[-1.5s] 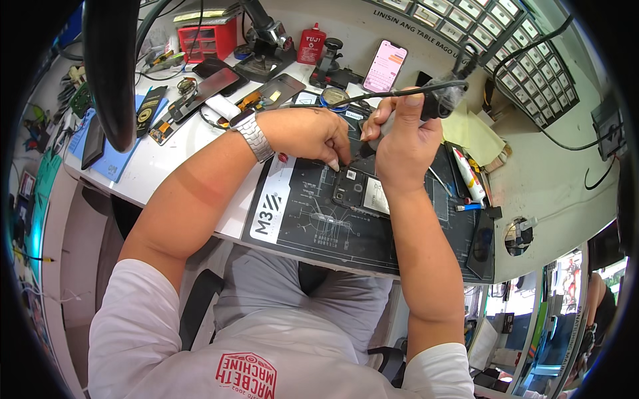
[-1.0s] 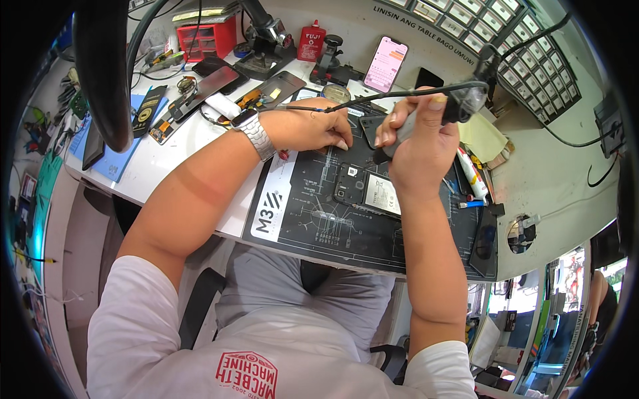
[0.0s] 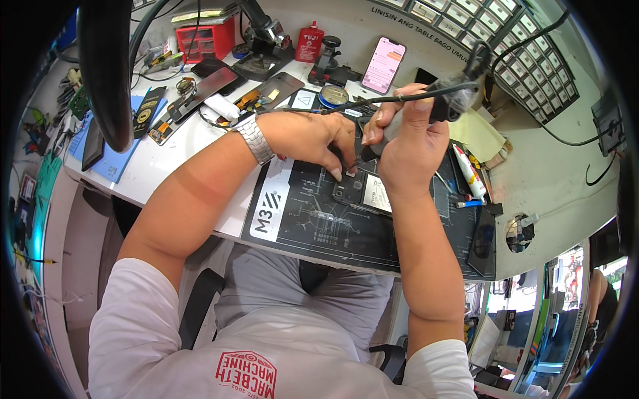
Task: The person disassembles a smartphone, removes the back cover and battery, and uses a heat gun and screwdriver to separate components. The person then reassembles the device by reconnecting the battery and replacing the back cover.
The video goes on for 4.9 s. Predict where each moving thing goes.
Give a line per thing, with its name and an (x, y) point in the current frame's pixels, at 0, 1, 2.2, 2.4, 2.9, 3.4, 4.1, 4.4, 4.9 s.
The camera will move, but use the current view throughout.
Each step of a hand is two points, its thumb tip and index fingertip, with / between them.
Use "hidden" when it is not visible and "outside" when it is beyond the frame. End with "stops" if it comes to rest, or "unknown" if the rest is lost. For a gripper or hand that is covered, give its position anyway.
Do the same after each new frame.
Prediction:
corded electric screwdriver: (414, 117) (409, 114) (409, 118) (412, 120) (424, 119) (419, 119) (431, 126) (432, 125) (420, 121)
left hand: (341, 174)/(347, 170) (338, 175)/(340, 164) (336, 176)/(341, 171) (338, 179)/(344, 173) (344, 167)/(345, 163) (344, 172)/(347, 167) (353, 198)/(361, 165) (348, 154)/(349, 148) (351, 175)/(357, 168)
right hand: (423, 96)/(395, 93) (401, 96)/(380, 104) (401, 101)/(381, 115) (414, 99)/(391, 105) (424, 96)/(402, 98) (409, 99)/(393, 105) (450, 104)/(418, 95) (448, 98)/(417, 94) (409, 102)/(390, 109)

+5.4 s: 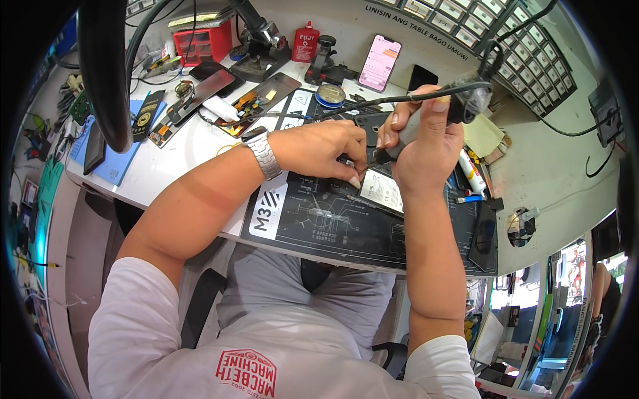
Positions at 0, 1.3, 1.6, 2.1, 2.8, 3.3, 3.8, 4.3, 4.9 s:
corded electric screwdriver: (424, 122) (405, 127) (401, 128) (400, 122) (392, 120) (417, 123) (422, 117) (408, 115) (432, 117)
phone battery with white label: (381, 192) (374, 194) (370, 193) (368, 191) (365, 193) (376, 189) (379, 189) (372, 188) (382, 190)
left hand: (353, 182)/(354, 177) (350, 173)/(349, 166) (350, 165)/(340, 151) (346, 165)/(340, 153) (341, 164)/(346, 152) (330, 182)/(344, 165) (325, 191)/(329, 170) (324, 184)/(328, 158) (346, 201)/(365, 158)
right hand: (444, 95)/(410, 91) (410, 104)/(384, 113) (392, 109)/(374, 119) (391, 106)/(374, 116) (381, 102)/(364, 108) (448, 99)/(406, 95) (443, 89)/(410, 92) (401, 96)/(377, 101) (452, 92)/(419, 90)

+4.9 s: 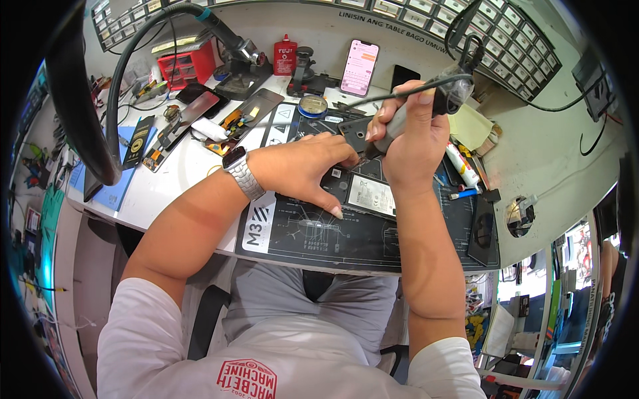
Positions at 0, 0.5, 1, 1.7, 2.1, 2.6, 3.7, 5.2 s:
corded electric screwdriver: (409, 116) (405, 115) (417, 131) (432, 146) stops
opened smartphone body: (359, 192) (361, 194) (366, 194) (366, 193) (366, 193) (359, 185) (381, 164) (326, 124)
phone battery with white label: (371, 195) (372, 195) (376, 194) (377, 193) (377, 194) (369, 188) (389, 169) (323, 138)
left hand: (336, 209)/(351, 164) (338, 217)/(352, 183) (347, 213)/(338, 197) (348, 211)/(338, 197) (350, 203)/(334, 191) (336, 166)/(318, 156) (351, 122)/(356, 120) (299, 76)/(351, 113)
right hand: (426, 88)/(394, 91) (386, 114)/(408, 107) (409, 131)/(426, 118) (369, 219)/(376, 178) (367, 218)/(375, 178) (367, 214)/(376, 177) (397, 180)/(405, 165) (350, 115)/(352, 110)

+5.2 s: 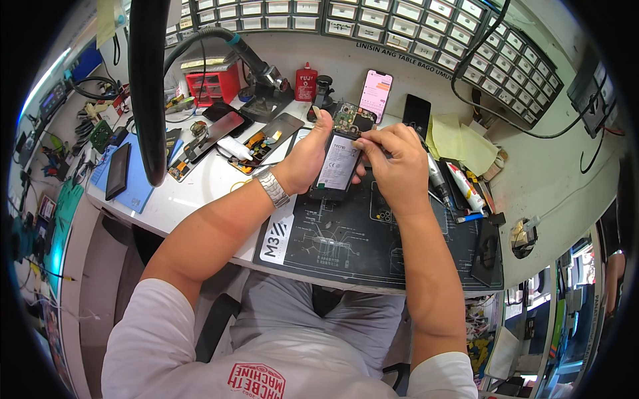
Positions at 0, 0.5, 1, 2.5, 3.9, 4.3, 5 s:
opened smartphone body: (341, 152) (353, 153) (349, 160) (340, 149) (328, 129) (326, 130) (332, 130)
phone battery with white label: (338, 164) (349, 164) (346, 171) (338, 157) (330, 139) (328, 140) (333, 141)
left hand: (319, 106)/(365, 141) (338, 102)/(376, 143) (336, 111)/(375, 141) (314, 101)/(363, 127) (285, 93)/(350, 99) (286, 93)/(351, 101) (292, 89)/(362, 105)
right hand: (363, 144)/(366, 139) (372, 147)/(378, 145) (356, 150)/(362, 140) (389, 147)/(394, 141) (382, 141)/(392, 137) (375, 143)/(385, 144) (388, 134)/(393, 137)

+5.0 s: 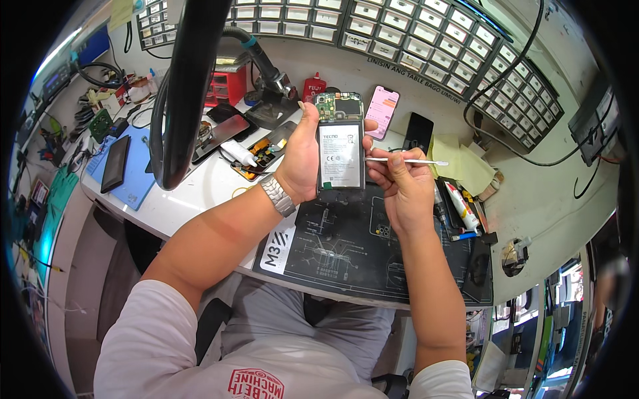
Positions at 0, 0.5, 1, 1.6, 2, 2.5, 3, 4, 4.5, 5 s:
opened smartphone body: (340, 145) (338, 145) (340, 140) (342, 136) (333, 129) (317, 121) (323, 132) (326, 133) (331, 138) (331, 139)
phone battery with white label: (340, 156) (338, 156) (343, 156) (349, 165) (349, 162) (412, 161) (381, 253) hidden hidden (381, 249)
thin metal pry tool: (405, 161) (415, 155) (368, 167) (374, 155) (384, 163) (449, 168) (359, 284) (431, 234) stops
left hand: (304, 99)/(372, 122) (306, 99)/(368, 124) (316, 108)/(366, 128) (323, 111)/(367, 127) (314, 107)/(352, 117) (284, 85)/(337, 102) (296, 91)/(343, 110) (301, 93)/(347, 114) (303, 95)/(358, 119) (302, 96)/(357, 115)
right hand: (394, 153)/(398, 155) (407, 149)/(405, 150) (345, 175)/(359, 159) (350, 172)/(360, 169) (351, 173)/(361, 170) (419, 175)/(427, 173) (389, 267)/(388, 259) (346, 250)/(348, 238) (342, 238)/(339, 229) (364, 212)/(362, 206)

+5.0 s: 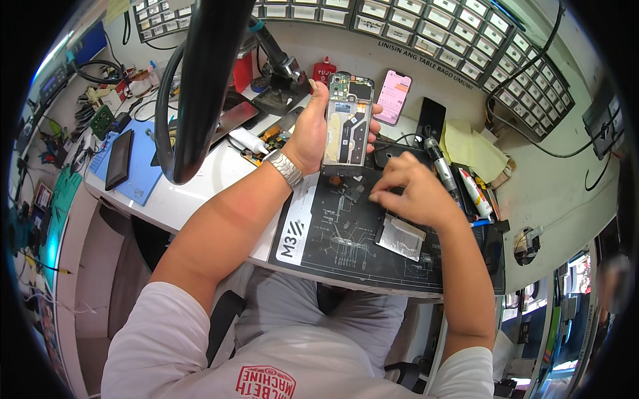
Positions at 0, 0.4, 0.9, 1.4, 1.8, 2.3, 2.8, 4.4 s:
opened smartphone body: (348, 124) (354, 126) (348, 124) (352, 132) (364, 150) (365, 151) (353, 133) (346, 190)
left hand: (317, 80)/(375, 99) (319, 81)/(378, 103) (336, 86)/(371, 100) (320, 82)/(379, 107) (343, 98)/(388, 130) (348, 102)/(388, 134) (326, 84)/(373, 108) (344, 184)/(336, 171)
right hand: (383, 199)/(380, 193) (363, 172)/(373, 156) (370, 177)/(373, 155) (439, 167)/(452, 156) (385, 145)/(391, 139) (383, 147)/(389, 144) (369, 156)/(376, 151) (434, 172)/(449, 163)

